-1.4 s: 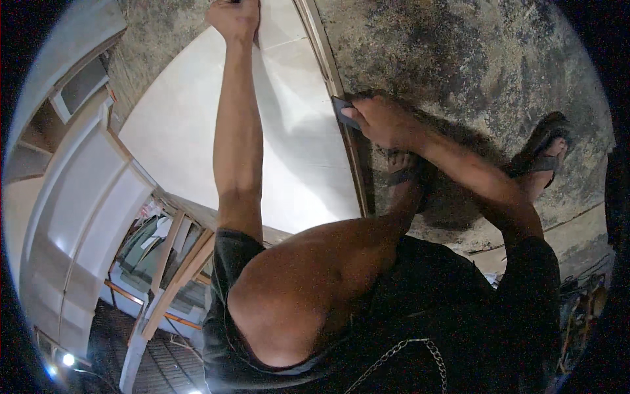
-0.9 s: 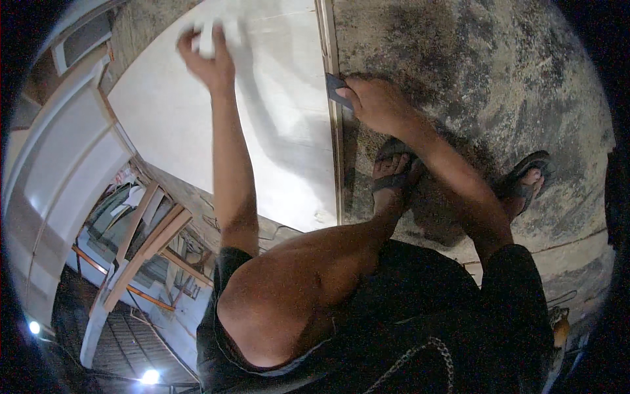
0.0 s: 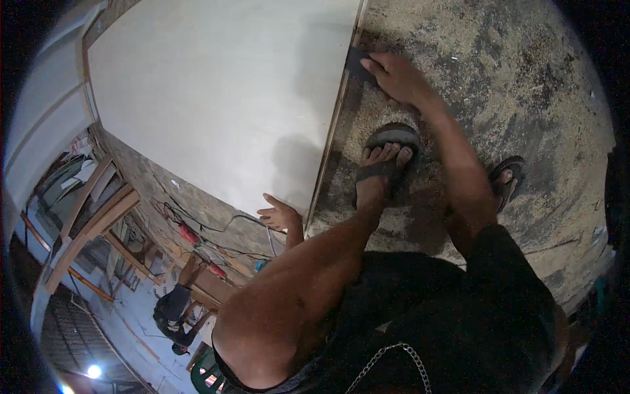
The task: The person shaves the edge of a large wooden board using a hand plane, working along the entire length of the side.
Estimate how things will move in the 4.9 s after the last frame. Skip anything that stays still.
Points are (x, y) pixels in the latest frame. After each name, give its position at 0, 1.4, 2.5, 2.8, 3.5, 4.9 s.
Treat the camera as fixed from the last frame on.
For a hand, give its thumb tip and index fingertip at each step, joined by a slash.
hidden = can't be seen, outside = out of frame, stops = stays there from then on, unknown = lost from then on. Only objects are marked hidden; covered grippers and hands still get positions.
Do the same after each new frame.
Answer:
dark gray sanding block: (359, 65) (356, 79) (353, 100) (354, 100) (355, 91) (351, 96)
left hand: (267, 192)/(259, 211) (369, 54)/(362, 36) (372, 48)/(360, 35) (369, 45)/(362, 34) (374, 45)/(363, 34) (260, 26)/outside
right hand: (362, 60)/(371, 66) (366, 77)/(365, 87) (365, 107)/(364, 114) (365, 107)/(365, 111) (365, 96)/(366, 94) (356, 101)/(359, 109)

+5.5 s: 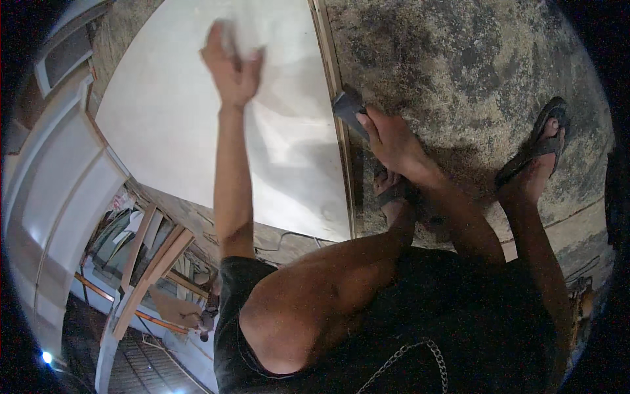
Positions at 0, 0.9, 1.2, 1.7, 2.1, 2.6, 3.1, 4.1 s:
dark gray sanding block: (352, 110) (348, 112) (348, 121) (352, 140) (351, 136) (335, 108) (334, 104) (343, 131)
left hand: (262, 48)/(223, 23) (333, 47)/(324, 7) (340, 92)/(341, 75) (349, 111)/(340, 98) (353, 109)/(340, 97) (334, 78)/(323, 62) (333, 76)/(324, 61) (342, 86)/(325, 77)
right hand: (361, 114)/(369, 117) (339, 106)/(354, 109) (353, 124)/(360, 121) (360, 147)/(361, 137) (361, 138)/(363, 131) (343, 114)/(346, 106) (341, 98)/(348, 103) (358, 141)/(361, 130)

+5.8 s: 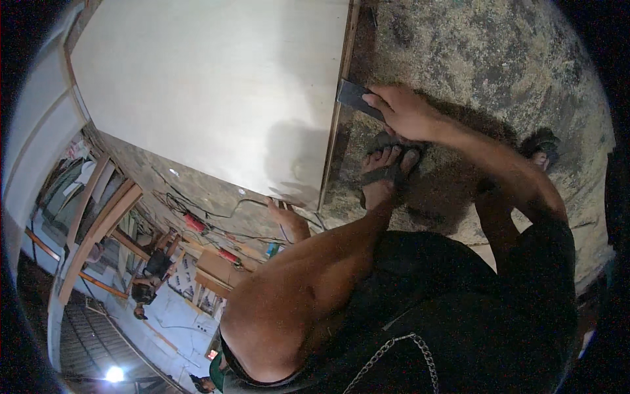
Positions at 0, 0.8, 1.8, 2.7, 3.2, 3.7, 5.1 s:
dark gray sanding block: (358, 98) (346, 76) (351, 52) (346, 48) (347, 53) (335, 44) (347, 39)
left hand: (283, 190)/(286, 181) (254, 199)/(265, 192) (324, 119)/(273, 107) (233, 176)/(232, 171) (239, 174)/(244, 164) (230, 182)/(231, 175) (238, 185)/(234, 178)
right hand: (364, 94)/(366, 90) (358, 78)/(357, 81) (366, 56)/(362, 54) (361, 49)/(362, 57) (362, 58)/(362, 58) (352, 41)/(356, 48) (337, 33)/(359, 36)

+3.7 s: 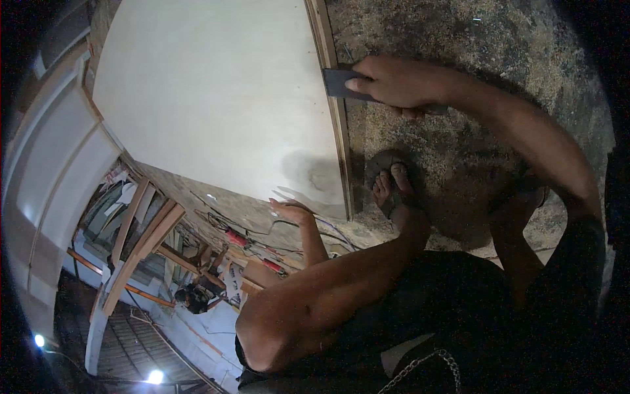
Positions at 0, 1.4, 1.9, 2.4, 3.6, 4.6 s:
dark gray sanding block: (343, 84) (353, 77) (358, 81) (342, 83) (353, 94) (363, 105)
left hand: (270, 199)/(272, 191) (277, 204)/(274, 195) (278, 195)/(279, 182) (271, 197)/(269, 194) (345, 113)/(277, 87) (331, 129)/(283, 105)
right hand: (356, 81)/(364, 82) (341, 74)/(365, 69) (361, 78)/(370, 82) (349, 85)/(356, 78) (357, 85)/(377, 109) (368, 116)/(378, 114)

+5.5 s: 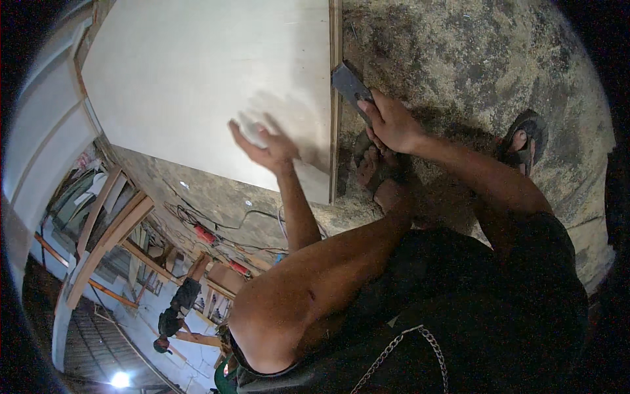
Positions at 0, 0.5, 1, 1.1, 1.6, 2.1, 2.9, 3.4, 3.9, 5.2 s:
dark gray sanding block: (353, 91) (358, 75) (348, 89) (346, 90) (344, 83) (350, 98) (346, 103) (347, 102) (346, 97) (355, 102)
left hand: (254, 121)/(232, 119) (255, 148)/(251, 165) (248, 156)/(237, 173) (247, 157)/(235, 177) (321, 67)/(322, 52) (340, 76)/(329, 62) (347, 76)/(328, 63) (350, 73)/(331, 60) (351, 73)/(333, 61) (233, 179)/(234, 174)
right hand: (360, 99)/(366, 103) (368, 77)/(382, 86) (357, 98)/(363, 103) (356, 101)/(362, 106) (355, 97)/(357, 96) (368, 110)/(369, 106) (363, 108)/(363, 104) (361, 109)/(363, 105) (360, 102)/(366, 103) (361, 108)/(374, 114)

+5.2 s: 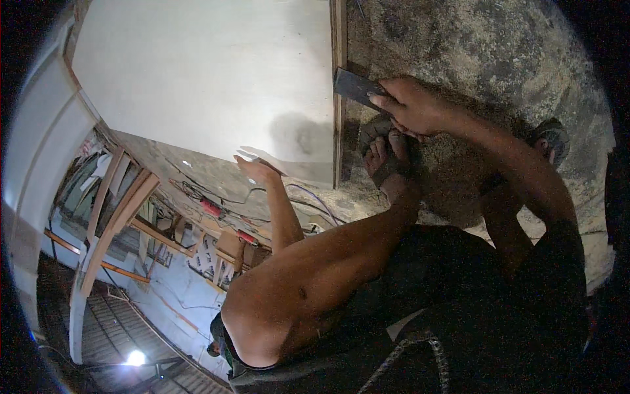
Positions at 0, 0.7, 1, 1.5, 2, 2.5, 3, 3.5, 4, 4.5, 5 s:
dark gray sanding block: (358, 89) (348, 101) (354, 98) (351, 103) (349, 106) (370, 88) (370, 104) (369, 96) (362, 97) (351, 98) (352, 96)
left hand: (233, 161)/(234, 155) (228, 163)/(235, 151) (229, 162)/(233, 147) (267, 173)/(262, 153) (267, 173)/(264, 155) (268, 170)/(264, 147) (273, 163)/(267, 144) (273, 157)/(265, 155) (274, 155)/(268, 154) (281, 153)/(267, 148) (271, 163)/(266, 152)
right hand: (365, 96)/(379, 101) (357, 111)/(364, 111) (362, 107)/(375, 114) (361, 115)/(367, 113) (358, 119)/(366, 123) (375, 106)/(381, 109) (378, 116)/(385, 117) (375, 103)/(389, 105) (365, 105)/(380, 108) (363, 102)/(373, 97) (357, 102)/(371, 97)

